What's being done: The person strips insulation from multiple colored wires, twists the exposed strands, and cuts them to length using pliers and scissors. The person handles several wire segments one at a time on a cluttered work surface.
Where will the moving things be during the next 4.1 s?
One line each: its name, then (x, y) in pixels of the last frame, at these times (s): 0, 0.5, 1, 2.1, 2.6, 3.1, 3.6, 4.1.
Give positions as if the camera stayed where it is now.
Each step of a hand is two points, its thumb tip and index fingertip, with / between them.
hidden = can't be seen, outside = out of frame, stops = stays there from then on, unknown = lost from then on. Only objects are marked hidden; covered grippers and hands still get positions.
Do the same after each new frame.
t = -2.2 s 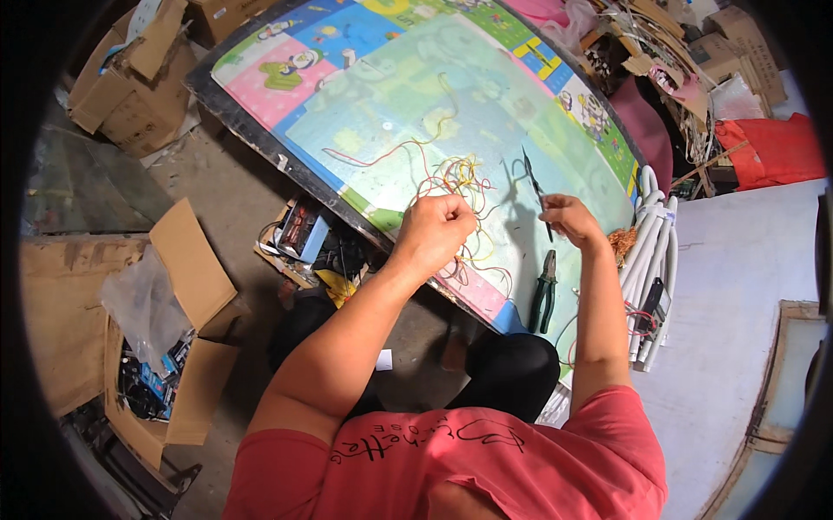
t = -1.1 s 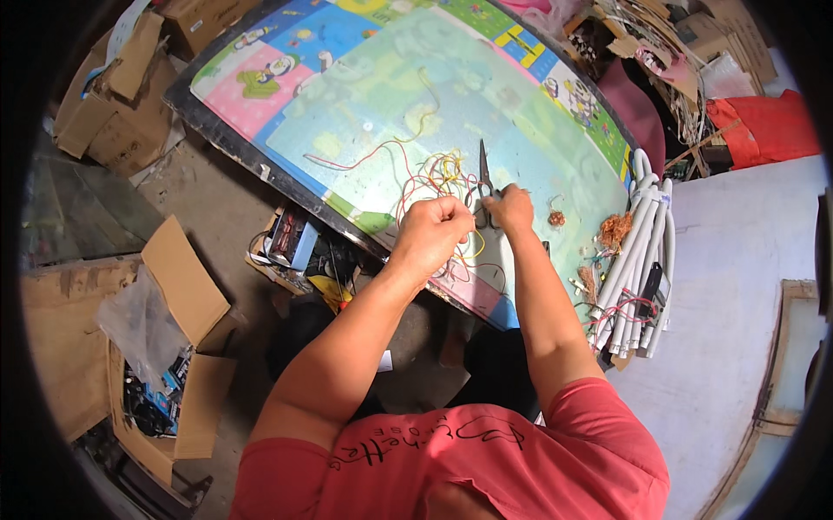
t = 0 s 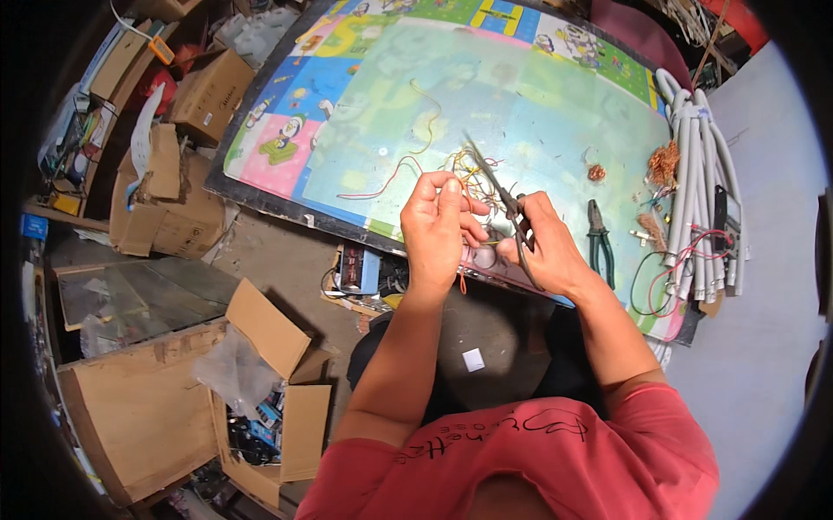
large black scissors: (508, 201) (490, 216) (491, 225) (493, 224) (502, 226) (491, 221) (502, 213) (499, 216)
thin orange-red wire: (466, 240) (468, 219) (473, 216) (464, 201) (466, 207) (463, 245) (469, 250) (468, 252)
left hand: (453, 180)/(461, 185) (454, 183)/(459, 186) (459, 191)/(465, 194) (456, 185)/(464, 195) (459, 185)/(464, 197) (456, 185)/(460, 192) (474, 193)/(478, 193) (470, 191)/(473, 192)
right hand: (498, 245)/(518, 214) (478, 268)/(509, 221) (491, 260)/(511, 235) (498, 260)/(501, 271) (513, 265)/(529, 281) (499, 257)/(505, 258) (509, 244)/(523, 221) (509, 248)/(518, 219)

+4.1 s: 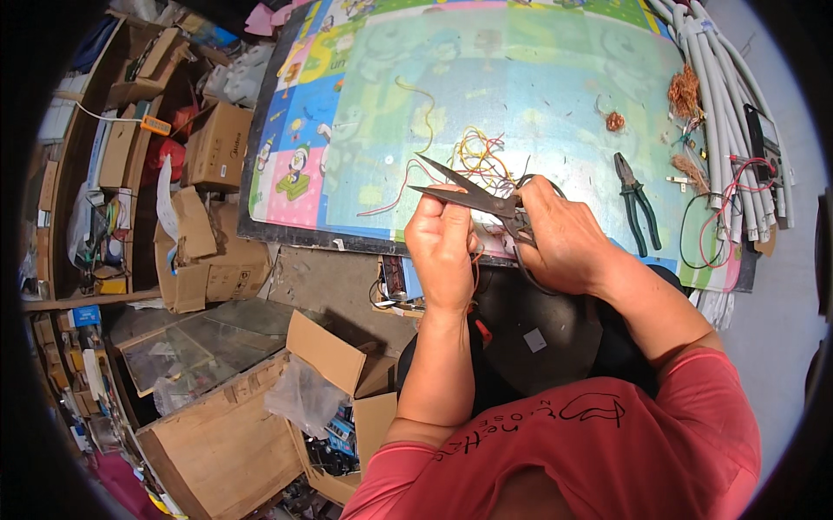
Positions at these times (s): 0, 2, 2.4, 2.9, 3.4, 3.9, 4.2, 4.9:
large black scissors: (505, 209) (582, 121) (570, 158) (575, 167) stops
thin orange-red wire: (475, 260) (466, 271) (479, 261) (507, 257) (521, 254) (521, 195) (519, 197) (514, 195)
left hand: (461, 195)/(466, 194) (421, 209)/(433, 203) (451, 191)/(466, 195) (510, 197)/(517, 208) (516, 193)/(523, 204) (512, 191)/(511, 188) (514, 193)/(511, 181) (501, 172)/(502, 166)
right hand: (527, 239)/(529, 205) (586, 173)/(566, 176) (580, 182)/(594, 163) (522, 188)/(515, 187) (530, 181)/(528, 186) (530, 181)/(530, 184) (525, 184)/(524, 186) (517, 186)/(511, 176)

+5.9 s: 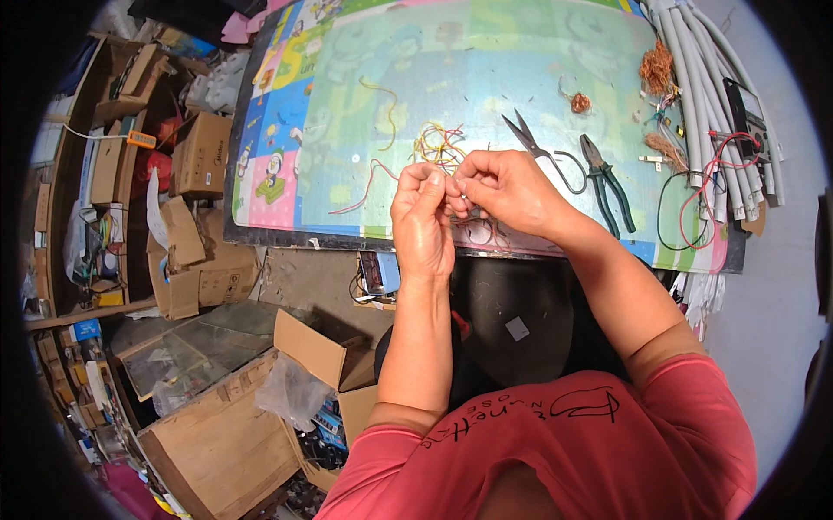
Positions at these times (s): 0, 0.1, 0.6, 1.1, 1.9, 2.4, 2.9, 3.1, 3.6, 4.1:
thin orange-red wire: (462, 196) (462, 196) (452, 186) (450, 182) (456, 193) (433, 190) (431, 187) (432, 184) (435, 178) (421, 181)
left hand: (433, 171)/(436, 173) (433, 172)/(435, 174) (427, 172)/(425, 181) (426, 169)/(425, 180) (440, 176)/(437, 187) (414, 171)/(414, 180) (403, 167)/(400, 185) (400, 166)/(401, 182) (397, 162)/(400, 180) (396, 162)/(397, 170)
right hand: (465, 186)/(466, 192) (465, 186)/(466, 194) (453, 185)/(461, 191) (458, 184)/(456, 184) (463, 192)/(464, 194) (444, 188)/(453, 187) (435, 185)/(442, 183) (435, 182)/(440, 181) (441, 169)/(443, 172) (426, 175)/(427, 180)

